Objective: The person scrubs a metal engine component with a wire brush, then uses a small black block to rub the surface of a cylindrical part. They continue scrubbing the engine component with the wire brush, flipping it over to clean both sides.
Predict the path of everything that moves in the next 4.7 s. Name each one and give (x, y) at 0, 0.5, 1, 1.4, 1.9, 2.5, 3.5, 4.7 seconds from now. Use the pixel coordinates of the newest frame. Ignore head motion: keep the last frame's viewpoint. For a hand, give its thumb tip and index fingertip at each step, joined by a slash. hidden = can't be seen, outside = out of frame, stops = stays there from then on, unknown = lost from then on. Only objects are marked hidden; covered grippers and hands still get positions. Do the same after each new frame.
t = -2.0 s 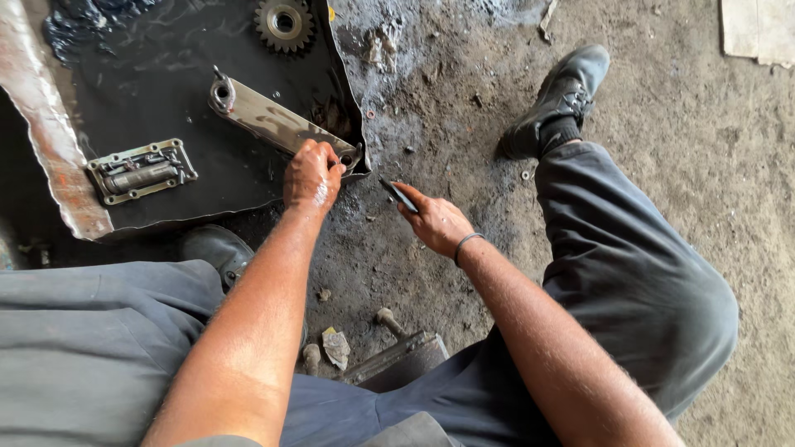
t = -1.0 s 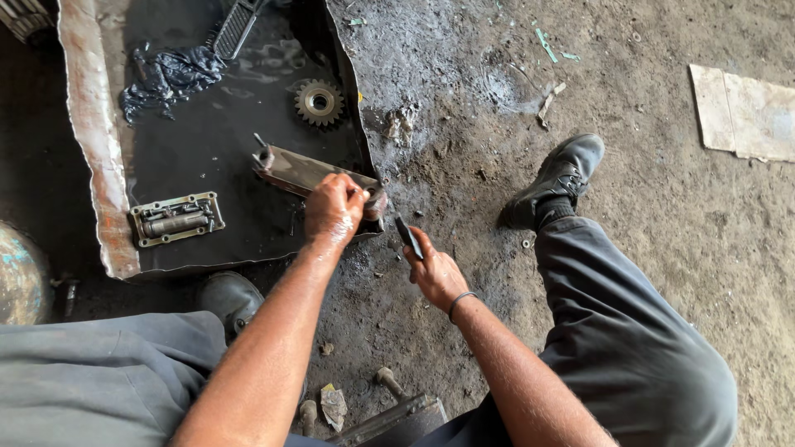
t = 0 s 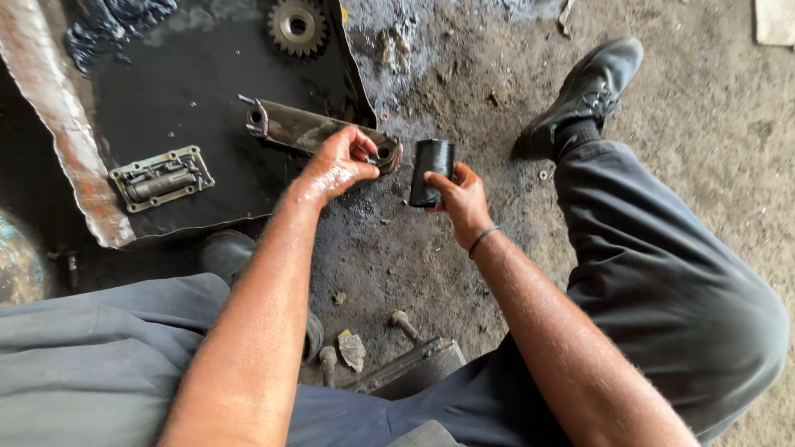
finned metal oil cooler core: (320, 134) (336, 121) (318, 116) (319, 117) (309, 118) (307, 119) (314, 133) (322, 132)
small black block: (431, 173) (439, 166) (415, 150) (413, 147) (411, 132) (404, 134) (411, 164) (405, 160)
left hand: (378, 176)/(373, 152) (383, 106)/(370, 112) (383, 89)/(366, 110) (376, 88)/(363, 112) (367, 90)/(359, 106) (364, 93)/(358, 107) (346, 93)/(343, 108) (348, 93)/(346, 110)
right hand: (429, 174)/(434, 169) (440, 151)/(436, 153) (409, 134)/(415, 134) (403, 127)/(409, 129) (394, 108)/(402, 113) (395, 102)/(405, 102) (398, 150)/(408, 154) (386, 149)/(404, 158)

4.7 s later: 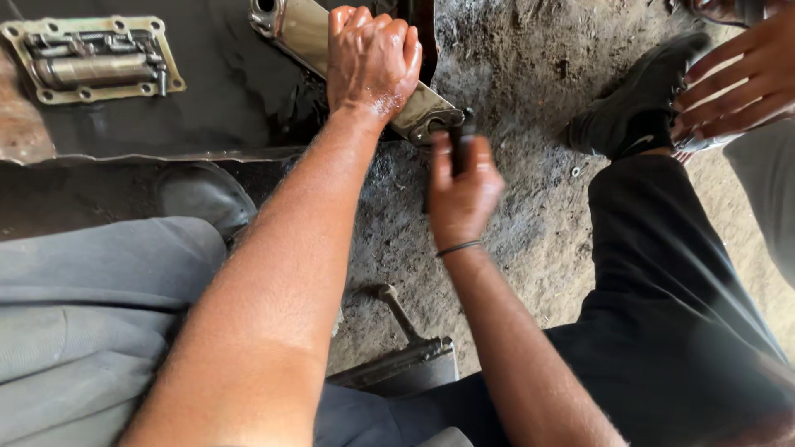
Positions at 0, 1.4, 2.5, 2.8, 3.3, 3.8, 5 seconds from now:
small black block: (452, 159) (447, 155) (447, 161) (431, 150) (438, 160) (445, 162) (458, 154)
right hand: (435, 136)/(451, 155) (428, 131)/(445, 144) (428, 135)/(444, 145) (427, 131)/(447, 141) (431, 132)/(445, 143) (429, 130)/(444, 137) (452, 120)/(460, 142)

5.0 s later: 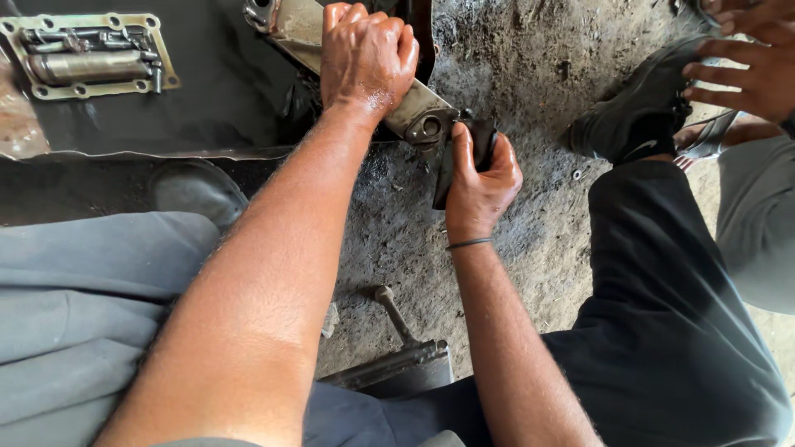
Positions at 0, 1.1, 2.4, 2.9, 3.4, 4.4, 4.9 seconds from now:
finned metal oil cooler core: (349, 70) (345, 60) (259, 147) (306, 134) outside outside outside
small black block: (465, 160) (477, 134) (589, 240) outside (789, 78) (679, 29) (689, 42)
left hand: (410, 26)/(394, 46) (412, 20)/(394, 42) (356, 204)/(343, 197) (381, 188)/(375, 188) (307, 68)/(295, 66) (322, 23)/(212, 15) (277, 42)/(190, 7)
right hand: (459, 127)/(466, 148) (464, 100)/(472, 118) outside unknown

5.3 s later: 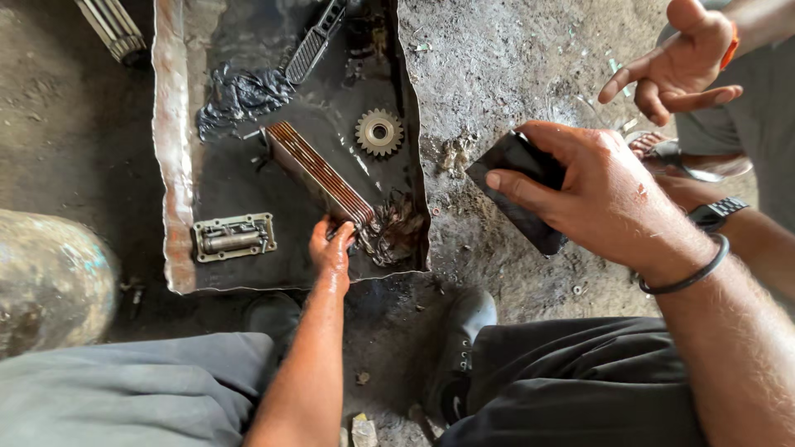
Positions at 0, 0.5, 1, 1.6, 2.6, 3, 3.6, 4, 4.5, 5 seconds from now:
finned metal oil cooler core: (319, 176) (318, 179) (308, 188) (307, 196) stops
small black block: (522, 190) (528, 178) (523, 207) (420, 174) (394, 241) stops
wire brush: (316, 43) (316, 43) (316, 43) (316, 43) (316, 43) (316, 43) (316, 43) (315, 41) (287, 54) (297, 86)
left hand: (350, 225)/(338, 214) (348, 228)/(336, 222) (341, 253)/(326, 241) (314, 278)/(303, 268) (322, 248)/(309, 262) (316, 246)/(305, 263) (322, 244)/(308, 256) (331, 249)/(317, 259) (337, 250)/(325, 262) (335, 240)/(323, 254)
right hand: (492, 181)/(504, 152) (496, 178)/(514, 135) (496, 246)/(525, 222) (416, 216)/(414, 177) (325, 112)/(328, 99) (316, 119)/(314, 104) (320, 89)/(296, 72) (319, 84)/(300, 68) (279, 80)/(272, 45) (293, 107)/(294, 71)

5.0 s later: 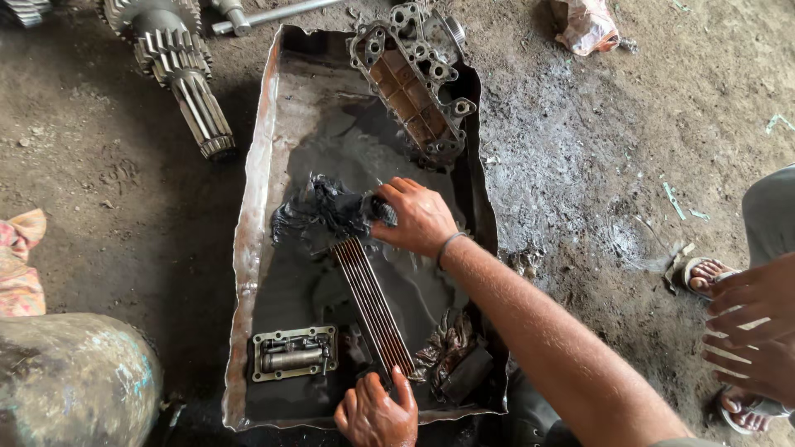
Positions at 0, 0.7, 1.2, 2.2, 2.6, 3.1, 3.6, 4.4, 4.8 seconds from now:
wire brush: (383, 209) (433, 298) (403, 293) (400, 367) (353, 274) (382, 333) (398, 354) (348, 260) (393, 335)
left hand: (395, 369)/(379, 385) (392, 375)/(375, 388) (392, 374)/(375, 392) (367, 369)/(368, 380) (372, 366)/(372, 389) (367, 364)/(370, 384) (370, 364)/(370, 385) stops
right hand: (376, 229)/(381, 193) (396, 249)/(416, 259) (390, 294)/(419, 267) (418, 407)/(413, 370) (374, 311)/(367, 280) (408, 377)/(397, 339) (419, 398)/(410, 358) (374, 297)/(364, 264) (415, 375)/(403, 334)

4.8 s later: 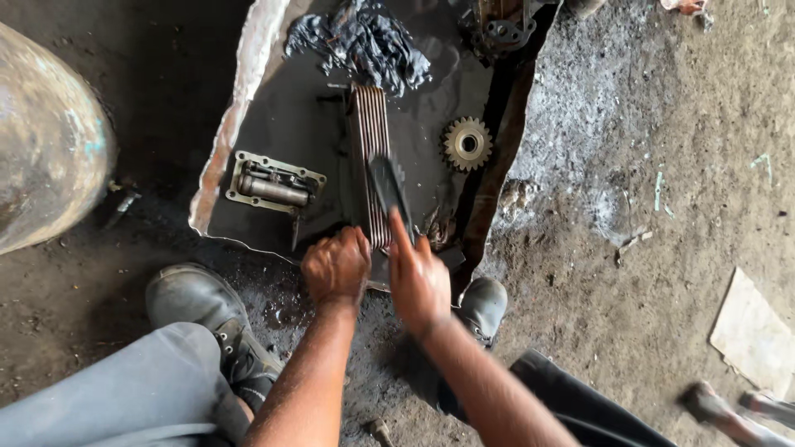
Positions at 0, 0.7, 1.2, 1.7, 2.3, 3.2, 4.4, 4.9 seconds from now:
finned metal oil cooler core: (371, 168) (372, 172) (377, 170) (388, 181) (405, 184) (382, 178) stops
wire brush: (393, 199) (380, 124) (393, 184) (405, 198) (428, 200) (407, 222) (403, 203) (396, 180)
left hand: (355, 225)/(347, 242) (362, 226)/(354, 245) (364, 230)/(354, 249) (371, 243)/(364, 258) (392, 238)/(383, 255) (368, 235)/(358, 252) stops
right hand: (393, 247)/(399, 204) (391, 188)/(389, 137) (396, 236)/(400, 190) (406, 248)/(414, 216) (430, 242)/(434, 210) (405, 268)/(416, 229) (400, 248)/(408, 209) (398, 230)/(403, 187)

